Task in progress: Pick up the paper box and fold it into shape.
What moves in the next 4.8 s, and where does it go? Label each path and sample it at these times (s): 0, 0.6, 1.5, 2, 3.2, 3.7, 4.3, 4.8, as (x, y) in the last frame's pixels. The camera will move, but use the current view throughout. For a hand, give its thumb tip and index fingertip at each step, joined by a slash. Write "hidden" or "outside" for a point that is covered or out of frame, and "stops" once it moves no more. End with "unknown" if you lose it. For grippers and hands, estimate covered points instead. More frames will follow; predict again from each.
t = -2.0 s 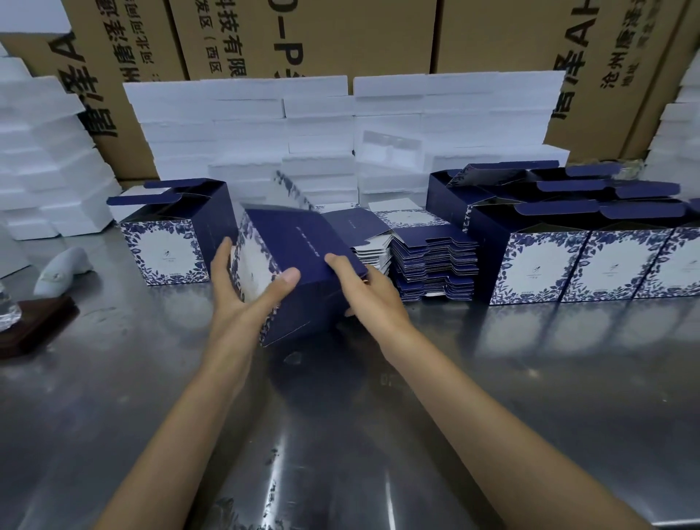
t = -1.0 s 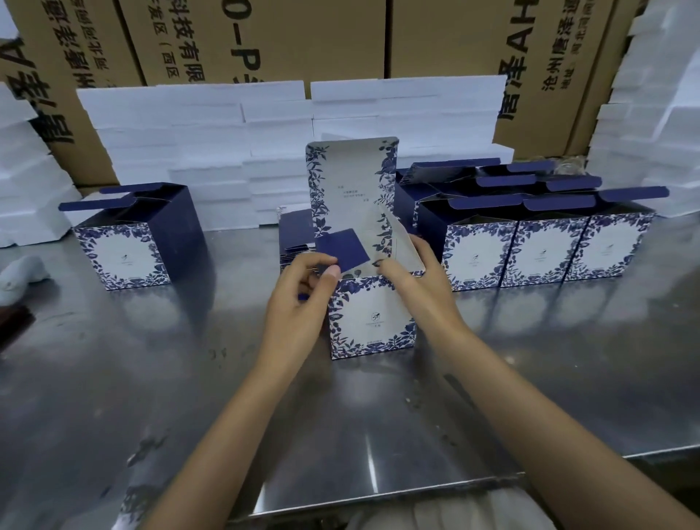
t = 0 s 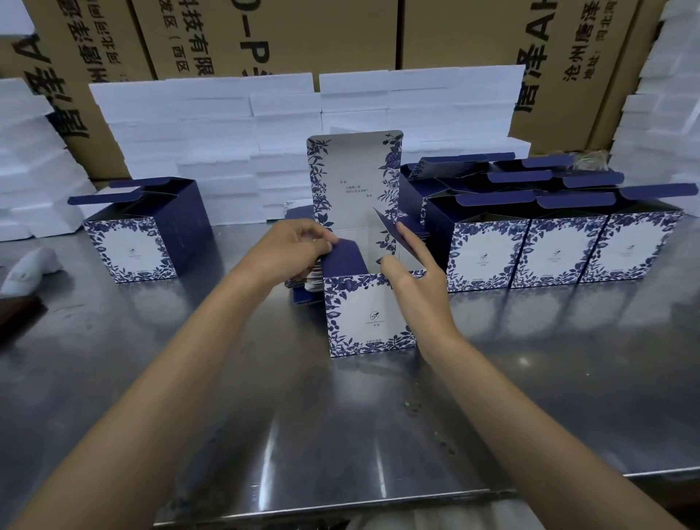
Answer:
navy floral paper box: (369, 297) (362, 299) (365, 311) (366, 317) (379, 312) (371, 312) (366, 312) (371, 316)
left hand: (324, 244)/(336, 246) (318, 233)/(331, 237) (329, 256)/(338, 251) (331, 261)/(336, 257) (362, 238)/(361, 251) (331, 233)/(331, 255) (328, 221)/(325, 230) (353, 254)/(342, 275)
right hand: (383, 265)/(392, 224) (384, 235)/(386, 229) (392, 250)/(424, 258) (390, 238)/(421, 249) (369, 243)/(366, 249) (367, 234)/(379, 254) (356, 224)/(367, 233) (383, 256)/(390, 267)

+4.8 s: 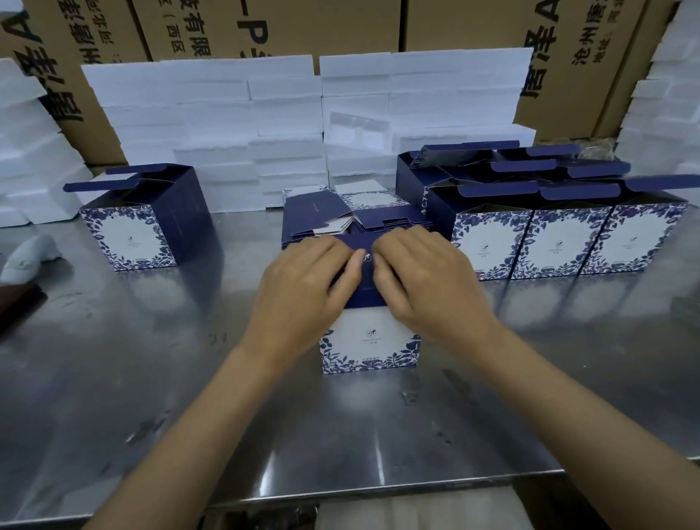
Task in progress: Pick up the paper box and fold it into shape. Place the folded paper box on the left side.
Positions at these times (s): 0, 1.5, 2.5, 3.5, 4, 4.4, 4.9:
navy floral paper box: (370, 309) (343, 290) (218, 219) (220, 199) stops
navy floral paper box: (350, 209) (350, 209) (350, 209) (350, 209) (343, 206) (335, 198) (340, 187)
left hand: (353, 246)/(341, 267) (324, 265)/(326, 261) (231, 200)/(229, 195) (321, 204)/(293, 187) (323, 219)/(291, 208) (311, 205)/(272, 172) (344, 207)/(296, 138)
right hand: (383, 248)/(390, 259) (374, 282)/(378, 258) (334, 283)/(323, 286) (343, 280)/(329, 280) (370, 279)/(358, 278) (438, 241)/(428, 239) (397, 184)/(367, 234)

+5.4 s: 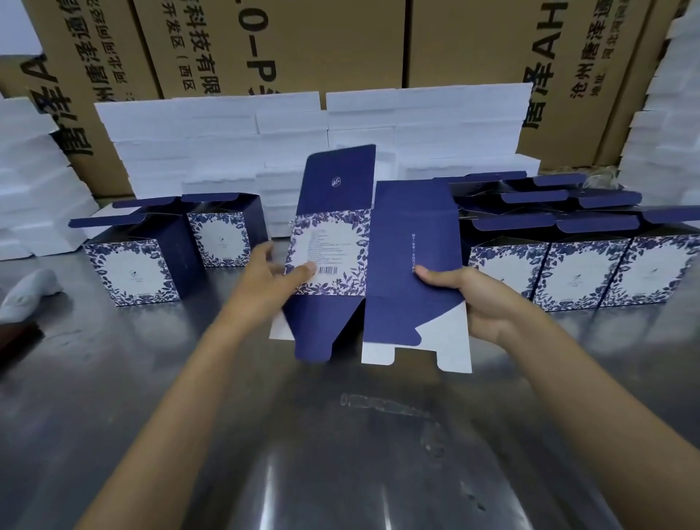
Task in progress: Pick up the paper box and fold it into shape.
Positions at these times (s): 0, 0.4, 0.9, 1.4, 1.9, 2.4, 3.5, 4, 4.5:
navy floral paper box: (369, 260) (368, 268) (368, 310) (385, 243) (353, 237) (373, 238) (367, 241) stops
left hand: (316, 266)/(286, 245) (311, 275)/(311, 258) (291, 257)/(305, 261) (350, 273)/(317, 225) (342, 230)/(310, 173) (358, 207)/(359, 209) (349, 228)/(363, 213) (339, 243)/(366, 214) (359, 266)/(363, 212)
right hand: (412, 273)/(401, 269) (428, 286)/(414, 277) (425, 278)/(409, 277) (453, 213)/(432, 222) (402, 271)/(399, 236) (381, 246)/(396, 227) (393, 247)/(425, 266) (408, 226)/(421, 234) (373, 242)/(373, 214)

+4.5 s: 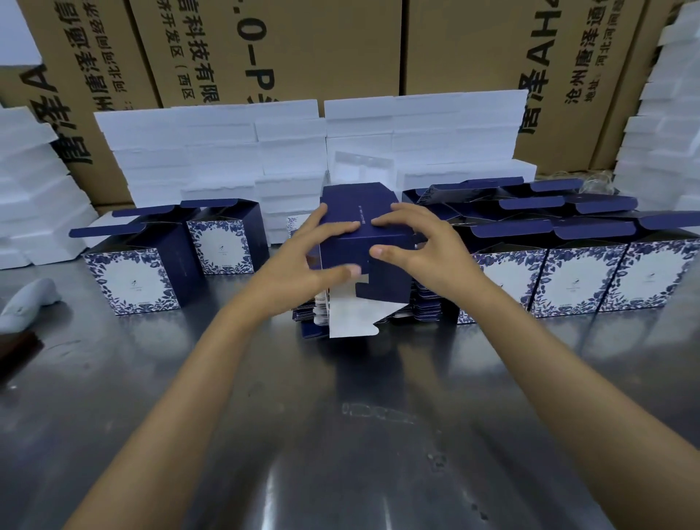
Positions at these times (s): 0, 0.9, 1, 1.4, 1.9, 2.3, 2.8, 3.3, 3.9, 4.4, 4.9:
navy floral paper box: (366, 247) (367, 248) (367, 247) (358, 228) (347, 239) (344, 249) (342, 252) (338, 252) (339, 246) stops
left hand: (359, 273)/(362, 220) (354, 247)/(355, 222) (349, 246)/(354, 224) (313, 225)/(310, 199) (351, 289)/(333, 291) (363, 291)/(364, 320) (331, 242)/(333, 227) (321, 247)/(322, 228) (346, 286)/(342, 259) (338, 275)/(336, 251) (333, 282)/(303, 217)
right hand: (372, 250)/(373, 222) (378, 246)/(371, 228) (379, 246)/(372, 225) (427, 227)/(427, 202) (370, 237)/(374, 210) (363, 240)/(361, 217) (349, 241)/(345, 225) (355, 243)/(353, 219) (388, 232)/(379, 226) (355, 276)/(365, 241) (358, 257)/(367, 251)

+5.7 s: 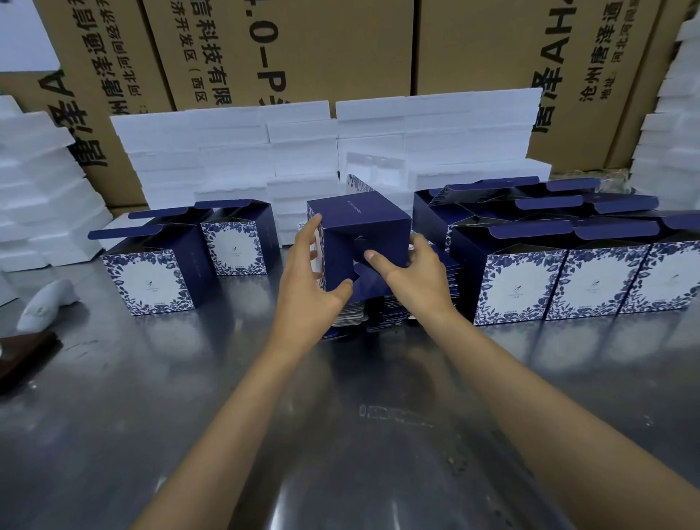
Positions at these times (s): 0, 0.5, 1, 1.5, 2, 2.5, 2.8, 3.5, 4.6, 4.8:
navy floral paper box: (359, 243) (354, 240) (355, 242) (362, 241) (396, 306) (424, 339) (418, 342) (413, 343) (410, 342) (408, 339)
left hand: (350, 281)/(320, 218) (357, 237)/(325, 221) (353, 243)/(328, 211) (331, 210)/(318, 223) (371, 258)/(362, 244) (376, 298)/(372, 291) (377, 273)/(380, 285) (383, 289)/(358, 300) (393, 268)/(386, 275) (379, 274)/(382, 284)
right hand: (365, 252)/(387, 242) (353, 275)/(382, 236) (356, 277)/(379, 237) (406, 206)/(391, 222) (454, 288)/(433, 267) (423, 313)/(441, 270) (426, 319)/(436, 279) (435, 316)/(420, 277) (420, 308)/(419, 277) (467, 265)/(435, 291)

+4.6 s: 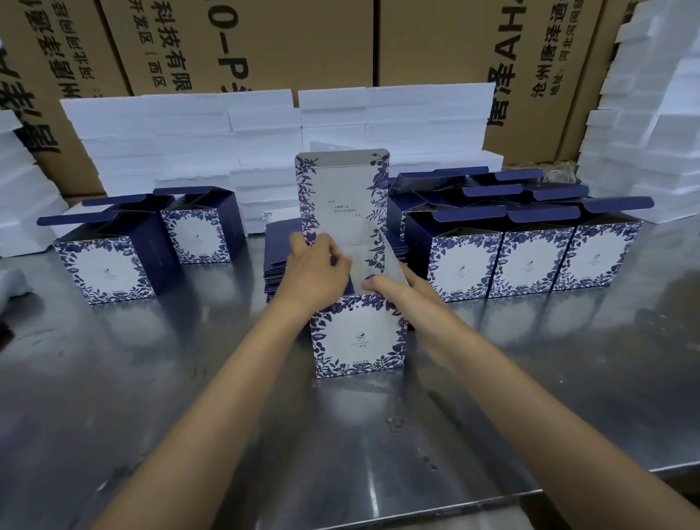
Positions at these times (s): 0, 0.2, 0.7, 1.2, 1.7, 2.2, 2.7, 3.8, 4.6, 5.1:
navy floral paper box: (358, 317) (359, 317) (360, 315) (361, 315) (358, 312) (364, 322) (365, 320) (361, 330) (341, 307) (227, 325)
left hand: (343, 250)/(338, 257) (331, 256)/(336, 266) (330, 263)/(343, 270) (338, 262)/(346, 265) (302, 246)/(330, 253) (351, 252)/(354, 257) (332, 254)/(348, 262) (352, 316)/(352, 299) (314, 301)/(321, 275) (266, 298)/(217, 301)
right hand: (361, 284)/(367, 258) (399, 242)/(383, 271) (384, 259)/(418, 271) (384, 250)/(411, 263) (413, 248)/(393, 253) (352, 253)/(357, 261) (370, 246)/(377, 267) (380, 306)/(376, 297) (423, 326)/(419, 297) (291, 357)/(274, 326)

